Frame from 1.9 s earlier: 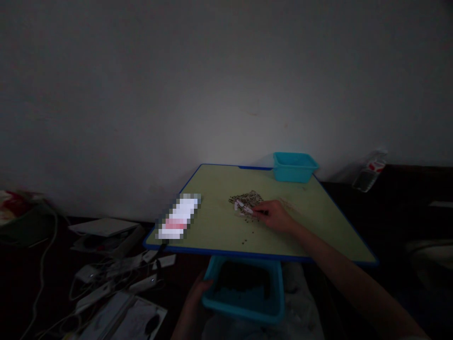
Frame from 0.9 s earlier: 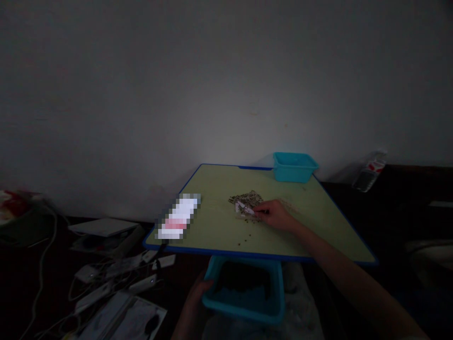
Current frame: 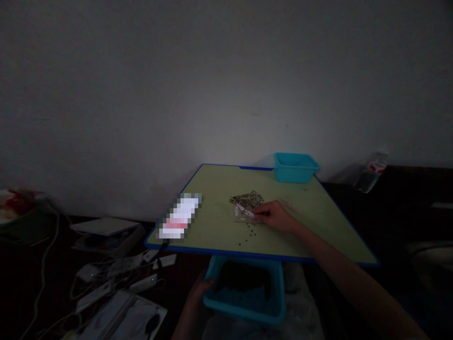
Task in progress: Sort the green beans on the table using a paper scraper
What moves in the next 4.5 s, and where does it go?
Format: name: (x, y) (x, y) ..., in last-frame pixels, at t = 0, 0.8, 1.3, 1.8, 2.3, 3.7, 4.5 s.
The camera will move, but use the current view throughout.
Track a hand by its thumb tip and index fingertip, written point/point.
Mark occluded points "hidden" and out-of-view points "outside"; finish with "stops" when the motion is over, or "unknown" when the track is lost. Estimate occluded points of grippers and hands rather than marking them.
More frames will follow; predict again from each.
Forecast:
small translucent white scraper: (245, 213) (244, 215) (244, 218) (244, 220) (248, 213) (273, 206) (272, 218)
right hand: (256, 218)/(250, 218) (256, 220)/(250, 220) (256, 222)/(249, 220) (256, 224)/(250, 224) (260, 218)/(254, 217) (287, 210)/(282, 212) (285, 222)/(282, 223)

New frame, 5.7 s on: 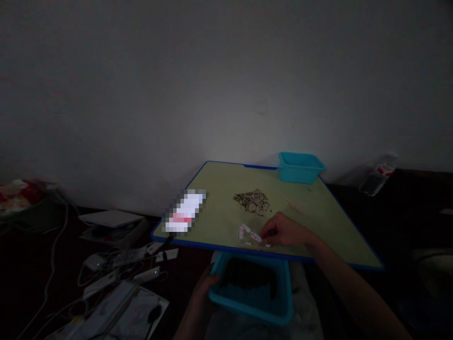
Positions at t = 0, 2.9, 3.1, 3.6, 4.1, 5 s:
small translucent white scraper: (251, 235) (274, 215) (272, 217) (270, 211) (269, 210) (260, 210)
right hand: (265, 244)/(262, 247) (288, 220)/(284, 226) (287, 223)/(281, 227) (284, 217)/(279, 221) (283, 216)/(279, 220) (274, 216)/(269, 219)

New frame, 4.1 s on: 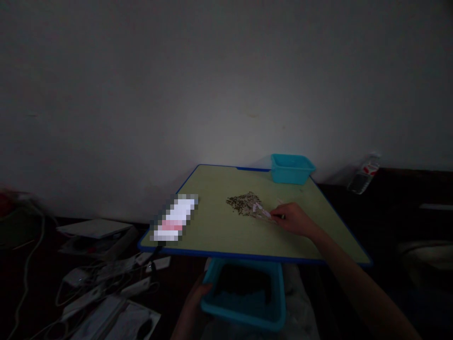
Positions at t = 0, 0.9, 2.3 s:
small translucent white scraper: (262, 212) (253, 213) (217, 243)
right hand: (276, 218)/(272, 222) (267, 218)/(263, 222) (237, 254)/(234, 252)

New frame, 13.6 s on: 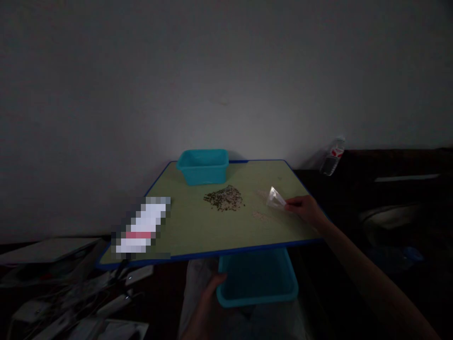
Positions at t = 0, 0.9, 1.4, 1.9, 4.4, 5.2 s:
small translucent white scraper: (277, 199) (257, 226) (253, 234) (275, 180) (257, 204) (240, 237)
right hand: (285, 207)/(282, 206) (268, 231)/(267, 234) (263, 238)/(259, 239) (281, 184)/(279, 182) (264, 208)/(261, 208) (251, 237)/(246, 240)

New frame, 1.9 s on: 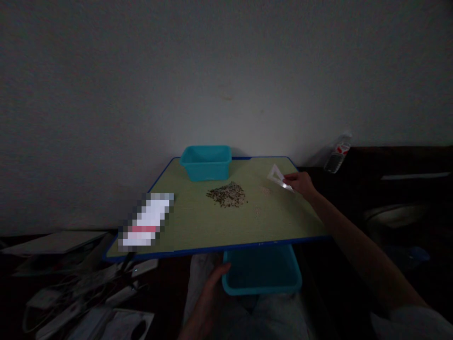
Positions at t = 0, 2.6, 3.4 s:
small translucent white scraper: (278, 178) (260, 200) (243, 233)
right hand: (284, 182)/(282, 180) (267, 205)/(263, 204) (254, 234)/(248, 236)

